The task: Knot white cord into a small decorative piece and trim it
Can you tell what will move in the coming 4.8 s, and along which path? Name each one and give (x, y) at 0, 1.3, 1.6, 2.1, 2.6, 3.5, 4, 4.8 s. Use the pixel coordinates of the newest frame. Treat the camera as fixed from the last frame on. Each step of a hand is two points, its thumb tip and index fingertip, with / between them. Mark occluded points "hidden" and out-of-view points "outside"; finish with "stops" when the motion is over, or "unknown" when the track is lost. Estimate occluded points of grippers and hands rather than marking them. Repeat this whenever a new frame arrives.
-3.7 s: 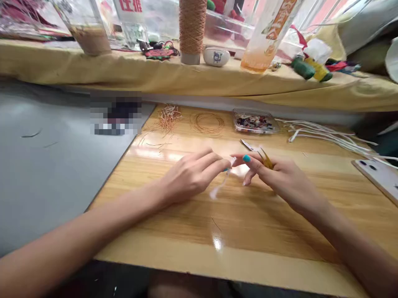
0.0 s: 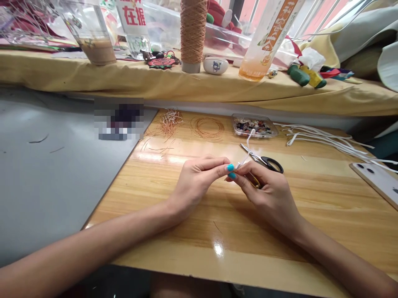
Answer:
white knotted cord piece: (241, 162) (231, 155) (227, 157) (237, 172) (217, 153) (213, 151) (213, 152) (217, 156)
yellow tweezers: (256, 181) (263, 175) (267, 173) (266, 175) (264, 166) (248, 172) stops
left hand: (232, 167)/(236, 173) (233, 172)/(236, 164) (212, 142)/(217, 145) (231, 185)/(235, 180) (221, 156)/(220, 156) (220, 152)/(215, 153) (218, 154)/(214, 155) (222, 159)/(219, 160)
right hand: (231, 177)/(233, 182) (240, 171)/(231, 167) (244, 167)/(235, 165) (253, 166)/(236, 160) (252, 164)/(242, 148) (241, 175)/(231, 162) (243, 174)/(232, 164) (243, 175)/(235, 174)

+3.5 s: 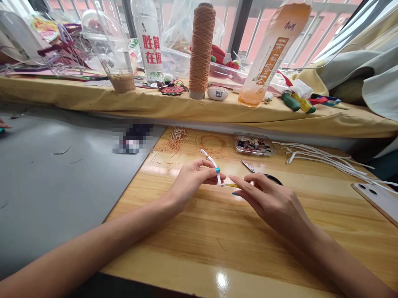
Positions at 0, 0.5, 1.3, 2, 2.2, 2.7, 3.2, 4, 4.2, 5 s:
white knotted cord piece: (216, 167) (215, 168) (219, 172) (224, 174) (229, 173) (223, 171) (225, 172) (222, 177) (221, 190) (221, 192)
yellow tweezers: (248, 188) (248, 189) (247, 190) (249, 201) (250, 200) (250, 197) (254, 191) (262, 189) (264, 190) (257, 191)
left hand: (222, 168)/(218, 170) (220, 171)/(216, 171) (224, 176)/(221, 176) (230, 185)/(228, 184) (234, 194)/(236, 188) (226, 186)/(231, 187) (229, 189)/(232, 186) (225, 171)/(224, 186) (215, 160)/(210, 184) (217, 204)/(220, 204)
right hand: (242, 191)/(232, 178) (244, 191)/(233, 181) (243, 191)/(236, 189) (236, 191)/(244, 208) (236, 193)/(248, 208) (237, 195)/(235, 190) (248, 191)/(235, 185) (247, 191)/(236, 191) (251, 193)/(237, 192) (242, 197)/(239, 197)

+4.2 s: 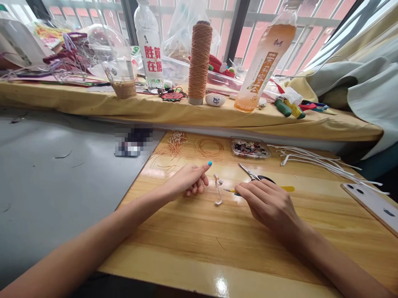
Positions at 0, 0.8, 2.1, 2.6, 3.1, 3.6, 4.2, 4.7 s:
white knotted cord piece: (219, 191) (219, 193) (230, 202) (229, 196) (228, 186) (233, 184) (235, 183) (231, 199)
yellow tweezers: (259, 190) (253, 192) (248, 195) (251, 193) (257, 190) (263, 187) (264, 182) (254, 196)
left hand: (213, 163)/(208, 186) (215, 205)/(218, 205) (232, 194)/(232, 189) (225, 187)/(225, 189) (221, 180)/(222, 182) (221, 181)/(222, 182) (222, 182)/(223, 184) (221, 179)/(226, 182)
right hand: (247, 193)/(234, 193) (239, 197)/(236, 198) (231, 193)/(234, 203) (230, 192)/(230, 195) (236, 182)/(231, 185) (243, 176)/(240, 179) (248, 175)/(243, 176) (233, 201)/(233, 207)

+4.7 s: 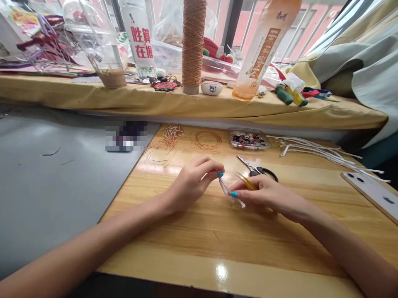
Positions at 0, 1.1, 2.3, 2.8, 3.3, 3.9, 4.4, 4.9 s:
white knotted cord piece: (229, 192) (216, 159) (229, 169) (237, 184) (233, 173) (232, 170) (230, 169) (228, 171)
yellow tweezers: (253, 188) (259, 174) (254, 188) (254, 198) (246, 190) (246, 186) (250, 186) (257, 185)
left hand: (219, 172)/(224, 174) (221, 174)/(219, 178) (225, 179)/(226, 181) (228, 192)/(231, 190) (226, 184)/(223, 189) (226, 182)/(224, 184) (230, 184)/(223, 184) (226, 186)/(224, 186)
right hand: (232, 194)/(232, 201) (244, 180)/(234, 172) (237, 186)/(232, 192) (233, 188)/(246, 203) (230, 191)/(227, 191) (234, 186)/(224, 178) (237, 188)/(231, 187) (240, 188)/(230, 182)

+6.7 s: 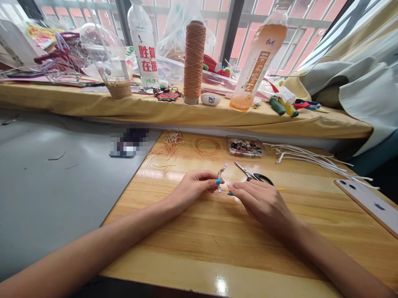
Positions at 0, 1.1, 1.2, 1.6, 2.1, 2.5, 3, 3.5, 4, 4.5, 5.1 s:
white knotted cord piece: (220, 178) (221, 183) (222, 183) (220, 186) (217, 187) (213, 186) stops
yellow tweezers: (251, 190) (250, 193) (250, 192) (248, 193) (249, 195) (246, 196) (243, 194) (243, 191) (243, 193) stops
left hand: (222, 182)/(225, 185) (221, 184)/(222, 190) (222, 186)/(223, 191) (222, 185)/(228, 177) (218, 182)/(218, 183) (216, 179)/(216, 182) (218, 178)/(217, 182) (216, 175)/(216, 180) stops
right hand: (239, 193)/(229, 195) (230, 193)/(223, 186) (231, 192)/(225, 190) (232, 196)/(226, 200) (231, 197)/(224, 200) (228, 201)/(221, 201) (230, 194)/(222, 195) (225, 194)/(219, 187) (227, 195)/(220, 192) (230, 190)/(227, 194) (227, 194)/(221, 192)

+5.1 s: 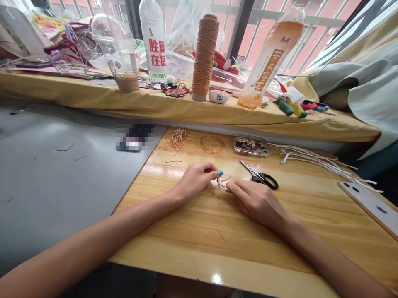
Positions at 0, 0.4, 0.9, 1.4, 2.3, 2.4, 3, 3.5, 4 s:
white knotted cord piece: (218, 182) (218, 183) (221, 185) (224, 183) (225, 177) (224, 176) (223, 179) (221, 180) (224, 184)
yellow tweezers: (247, 191) (246, 191) (248, 192) (249, 186) (255, 188) (255, 186) (259, 189) (254, 191) (251, 185)
left hand: (223, 172)/(220, 178) (221, 174)/(221, 180) (219, 184)/(228, 188) (219, 180)/(220, 182) (217, 169)/(223, 173) (217, 171)/(224, 173) (224, 185)/(230, 182) (219, 173)/(221, 173) (220, 181)/(220, 179)
right hand: (234, 191)/(227, 190) (232, 191)/(226, 195) (231, 191)/(223, 192) (231, 187)/(228, 180) (242, 180)/(231, 175) (242, 181)/(230, 174) (236, 188)/(230, 182) (233, 191)/(227, 186) (233, 183)/(235, 193)

